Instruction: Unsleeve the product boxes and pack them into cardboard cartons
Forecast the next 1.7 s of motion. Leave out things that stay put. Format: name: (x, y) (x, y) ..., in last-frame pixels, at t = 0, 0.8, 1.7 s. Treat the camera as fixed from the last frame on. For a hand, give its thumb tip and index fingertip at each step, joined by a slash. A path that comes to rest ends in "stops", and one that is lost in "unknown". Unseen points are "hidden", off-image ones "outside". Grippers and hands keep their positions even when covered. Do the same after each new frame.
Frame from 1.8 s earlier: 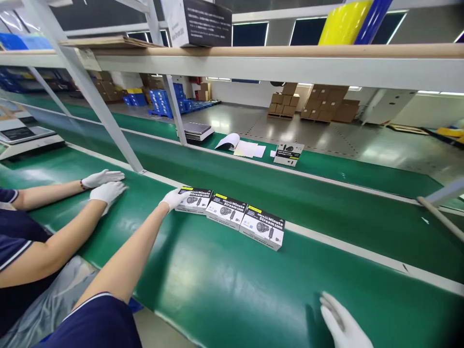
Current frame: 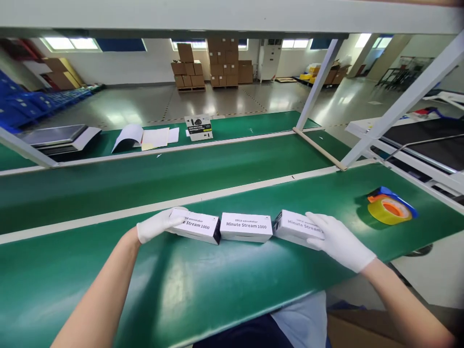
black and white product box: (194, 225) hidden (238, 244)
black and white product box: (246, 227) (253, 235) (258, 240)
black and white product box: (299, 229) (257, 213) (275, 228)
right hand: (310, 236)/(306, 215) (261, 225)/(262, 218) (277, 241)/(277, 229)

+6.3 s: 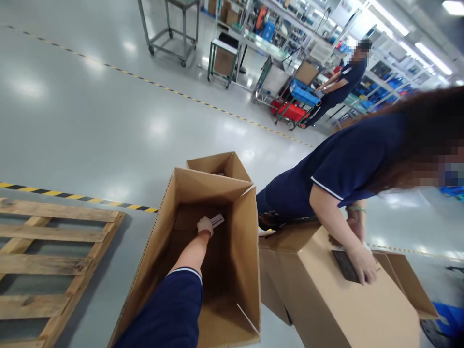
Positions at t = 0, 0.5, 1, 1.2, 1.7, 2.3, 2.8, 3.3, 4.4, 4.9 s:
black and white product box: hidden (282, 299) outside outside outside outside outside hidden outside hidden

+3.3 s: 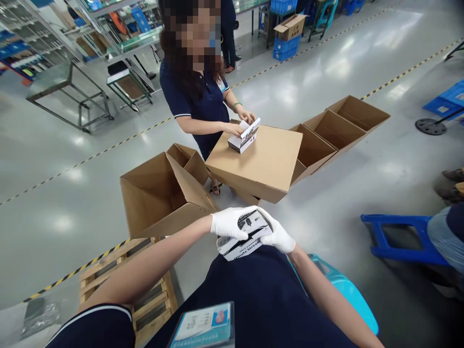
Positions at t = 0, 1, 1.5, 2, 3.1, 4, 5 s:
black and white product box: (245, 235) (235, 221) (244, 226) (248, 226) (248, 224) (246, 232) (245, 228)
white instruction booklet: hidden (236, 225) (243, 233) (247, 231) (252, 229) (251, 260) (249, 236)
left hand: (246, 237)/(259, 207) (214, 203)/(218, 204) (228, 199)/(235, 203) (231, 204)/(233, 204) (243, 242)/(248, 226) (249, 250)/(245, 231) (256, 258)/(258, 243)
right hand: (263, 240)/(255, 207) (257, 214)/(254, 204) (272, 214)/(256, 201) unknown

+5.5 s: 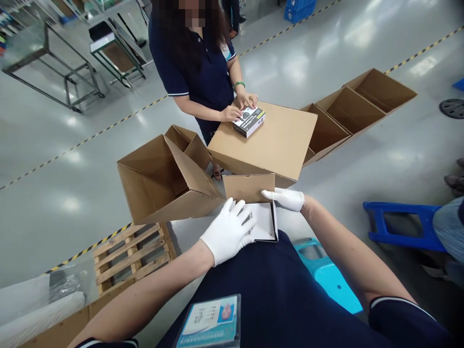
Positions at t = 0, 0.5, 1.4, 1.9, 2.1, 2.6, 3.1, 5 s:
black and white product box: (253, 214) (244, 213) (246, 215) (245, 214) (247, 214) (247, 222) (249, 228) (244, 228)
white instruction booklet: (255, 221) (244, 220) (245, 219) (244, 218) (245, 218) hidden hidden hidden
left hand: (251, 235)/(254, 221) (238, 210)/(237, 201) (237, 233)/(227, 191) (240, 231)/(217, 196) (241, 233)/(215, 196) (230, 215)/(235, 210) (235, 217)/(240, 210) (242, 240)/(250, 221)

